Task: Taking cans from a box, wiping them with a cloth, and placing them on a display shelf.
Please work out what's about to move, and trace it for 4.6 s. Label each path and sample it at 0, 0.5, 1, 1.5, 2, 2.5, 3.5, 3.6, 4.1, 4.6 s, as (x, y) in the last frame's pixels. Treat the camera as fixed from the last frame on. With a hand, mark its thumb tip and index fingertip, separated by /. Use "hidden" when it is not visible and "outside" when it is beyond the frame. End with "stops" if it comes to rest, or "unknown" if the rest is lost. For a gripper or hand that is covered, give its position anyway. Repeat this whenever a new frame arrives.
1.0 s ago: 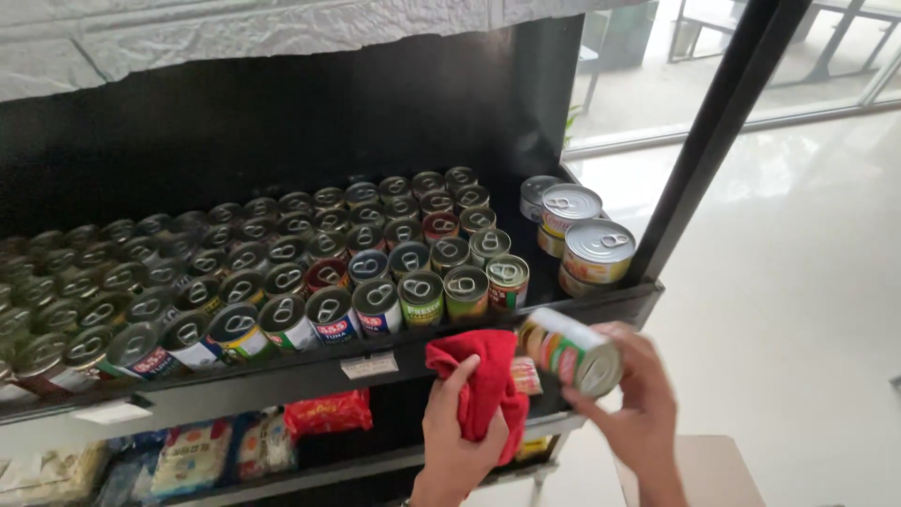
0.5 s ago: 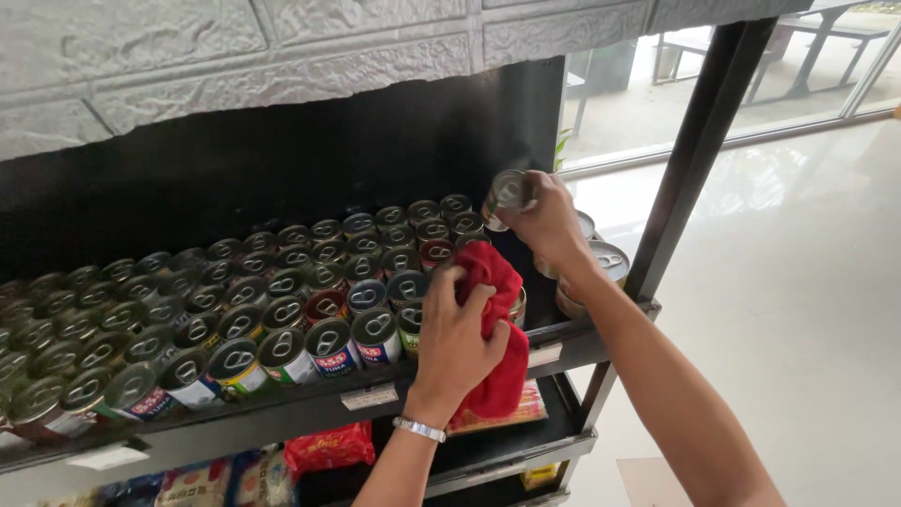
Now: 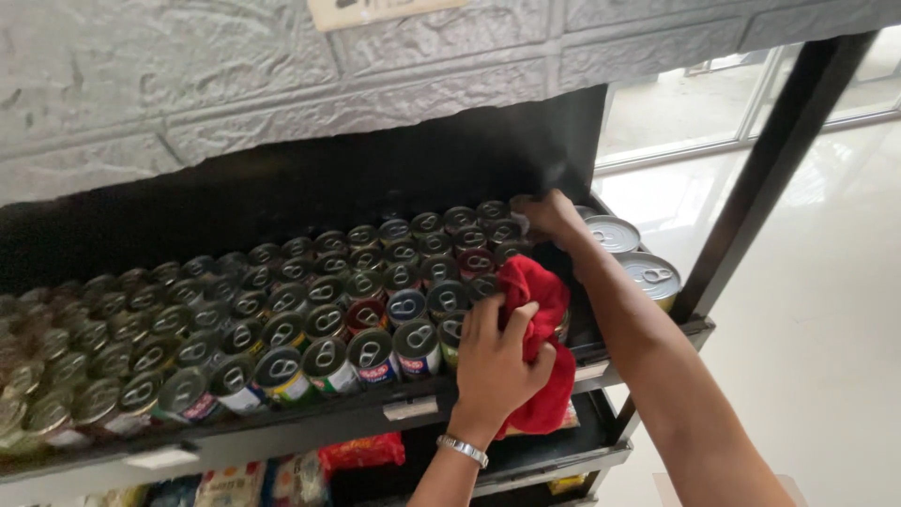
red cloth: (538, 338) (550, 364) outside outside outside outside outside outside outside outside
small can with green, white and red label: (524, 214) (525, 299) stops
left hand: (544, 343)/(534, 304) (534, 383)/(538, 347) outside outside outside outside outside outside outside outside
right hand: (515, 204)/(525, 213) (601, 361)/(600, 324) outside outside outside outside outside outside outside outside

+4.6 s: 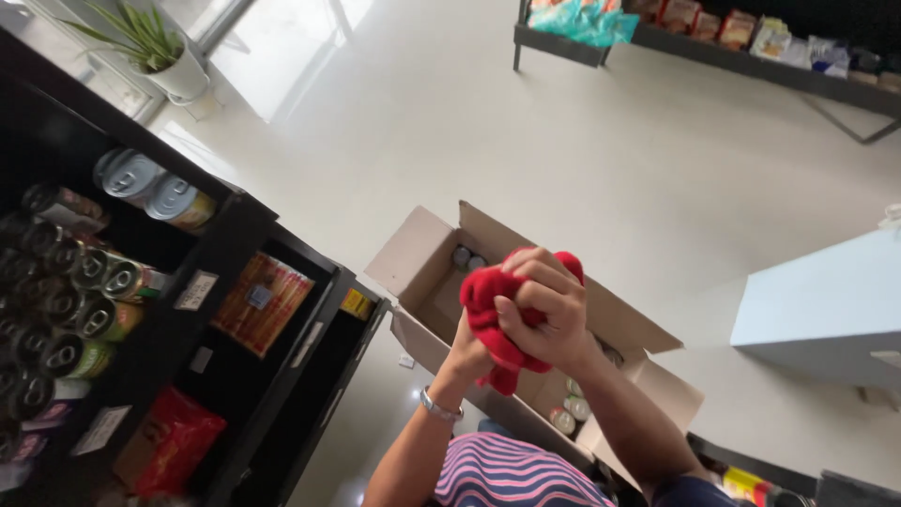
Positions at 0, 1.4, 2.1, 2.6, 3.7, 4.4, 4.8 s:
red cloth: (501, 313) (245, 418) (188, 391) (279, 395) (111, 330) (126, 294) (118, 299)
small can with white and orange label: hidden (100, 399) (196, 351) (241, 349) (170, 276) (48, 150) (77, 164)
left hand: (521, 322)/(514, 277) (148, 391)/(91, 378) (165, 363)/(206, 301) (246, 365)/(237, 307) (100, 318)/(74, 320) (91, 268)/(55, 253) (89, 274)/(54, 259)
right hand: (493, 297)/(509, 299) (219, 381)/(219, 374) (158, 322)/(129, 276) (255, 382)/(197, 333) (191, 302)/(159, 246) (42, 170)/(23, 112) (44, 168)/(79, 145)

